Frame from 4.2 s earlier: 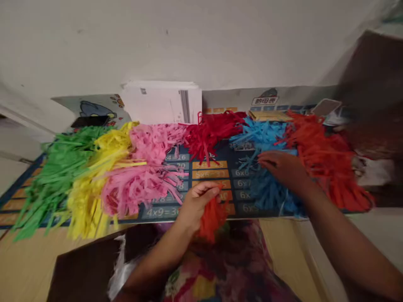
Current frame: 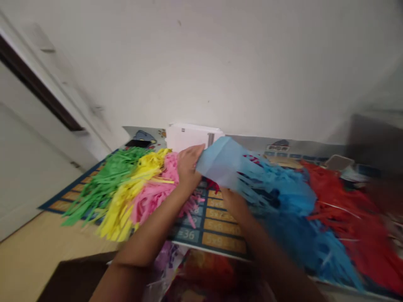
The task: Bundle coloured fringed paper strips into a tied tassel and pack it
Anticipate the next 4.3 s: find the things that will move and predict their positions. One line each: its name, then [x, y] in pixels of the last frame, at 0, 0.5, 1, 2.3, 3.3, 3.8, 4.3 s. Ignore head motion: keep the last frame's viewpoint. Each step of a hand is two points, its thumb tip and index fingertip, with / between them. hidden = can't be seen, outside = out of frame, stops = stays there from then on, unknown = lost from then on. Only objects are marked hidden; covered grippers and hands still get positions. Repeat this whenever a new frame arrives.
blue fringed paper sheet: [225, 164] [219, 210] [231, 228] [231, 229] [230, 217] [230, 223] [230, 223]
left hand: [203, 162]/[207, 147] [192, 215]/[202, 200] [220, 227]/[218, 217] [221, 213]/[217, 216] [223, 221]/[225, 220] [218, 214]/[215, 219] [218, 212]/[217, 213]

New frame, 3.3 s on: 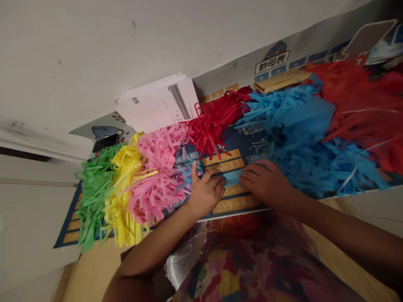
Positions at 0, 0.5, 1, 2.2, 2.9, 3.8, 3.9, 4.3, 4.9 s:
blue fringed paper sheet: [232, 177] [233, 180] [232, 180] [233, 181] [235, 175] [236, 184] [236, 183] [236, 183] [242, 198]
left hand: [225, 188]/[228, 185] [218, 183]/[217, 187] [217, 180]/[217, 181] [218, 181]/[216, 185] [230, 185]/[229, 184] [223, 187]/[221, 189] [222, 185]/[221, 188] [223, 186]/[226, 184] [233, 199]/[238, 194]
right hand: [249, 182]/[242, 183] [247, 175]/[252, 181] [246, 172]/[250, 174] [248, 175]/[251, 179] [241, 178]/[243, 181] [250, 177]/[252, 181] [250, 177]/[253, 180] [248, 176]/[244, 180] [242, 192]/[238, 192]

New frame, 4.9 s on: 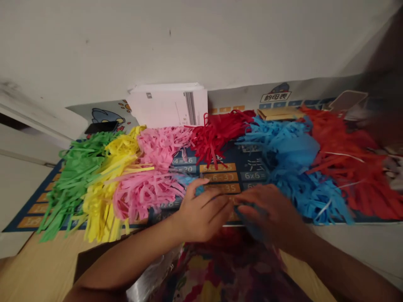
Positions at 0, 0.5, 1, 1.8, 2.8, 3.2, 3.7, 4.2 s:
blue fringed paper sheet: [234, 206] [232, 233] [233, 198] [204, 215] [226, 220] [221, 221] [224, 218] [253, 197]
left hand: [227, 205]/[232, 201] [237, 207]/[239, 207] [236, 200]/[236, 199] [217, 181]/[214, 189] [238, 200]/[239, 197] [242, 204]/[237, 196] [236, 199]/[239, 199] [249, 195]/[255, 197]
right hand: [236, 200]/[231, 200] [238, 208]/[237, 202] [241, 192]/[241, 195] [245, 163]/[242, 163] [244, 198]/[243, 195] [242, 198]/[239, 199] [245, 198]/[240, 198] [262, 196]/[258, 195]

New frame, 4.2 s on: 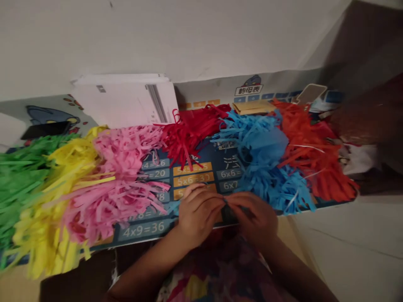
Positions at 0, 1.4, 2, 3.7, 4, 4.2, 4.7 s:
blue fringed paper sheet: [222, 206] [205, 232] [198, 234] hidden [191, 249] stops
dark red fringed paper sheet: [194, 128] [194, 128] [194, 128] [194, 128] [194, 128] [196, 129] [189, 95]
thin white threading needle: [311, 148] [321, 142] [213, 206] hidden hidden hidden hidden
left hand: [219, 203]/[224, 205] [217, 205]/[218, 206] [207, 206]/[203, 203] unknown
right hand: [231, 203]/[226, 203] [316, 144]/[313, 148] [219, 210]/[220, 218] unknown

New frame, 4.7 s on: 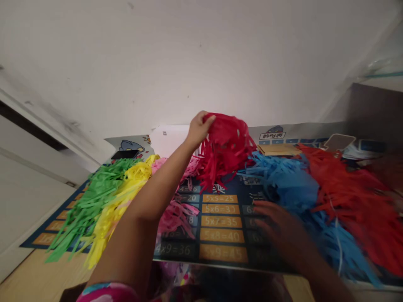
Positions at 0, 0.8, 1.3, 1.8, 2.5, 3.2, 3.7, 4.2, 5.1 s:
dark red fringed paper sheet: [227, 138] [201, 237] [221, 232] [216, 243] [224, 229] [226, 217] stops
left hand: [215, 117]/[215, 120] [199, 218]/[195, 217] [222, 213]/[222, 216] [210, 222]/[207, 227] [226, 212]/[223, 215] [219, 240]/[227, 225] [213, 228]/[214, 226] [213, 214]/[213, 213] [223, 228]/[219, 226]

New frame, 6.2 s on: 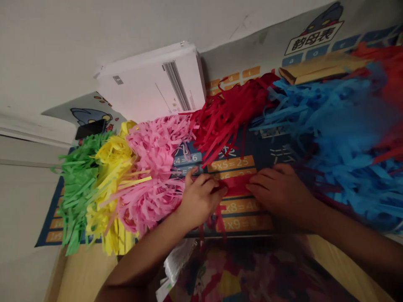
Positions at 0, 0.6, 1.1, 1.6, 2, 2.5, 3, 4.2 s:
left hand: [222, 194]/[227, 191] [223, 189]/[221, 193] [223, 184]/[216, 188] [233, 195]/[228, 189] [226, 189]/[225, 189] [222, 191]/[221, 193] [221, 187]/[218, 193] [225, 196]/[226, 193]
right hand: [254, 188]/[248, 190] [257, 180]/[260, 186] [253, 174]/[261, 180] [250, 183]/[248, 185] [246, 185]/[246, 188] [257, 178]/[257, 182] [255, 177]/[259, 180] [261, 185]/[257, 188]

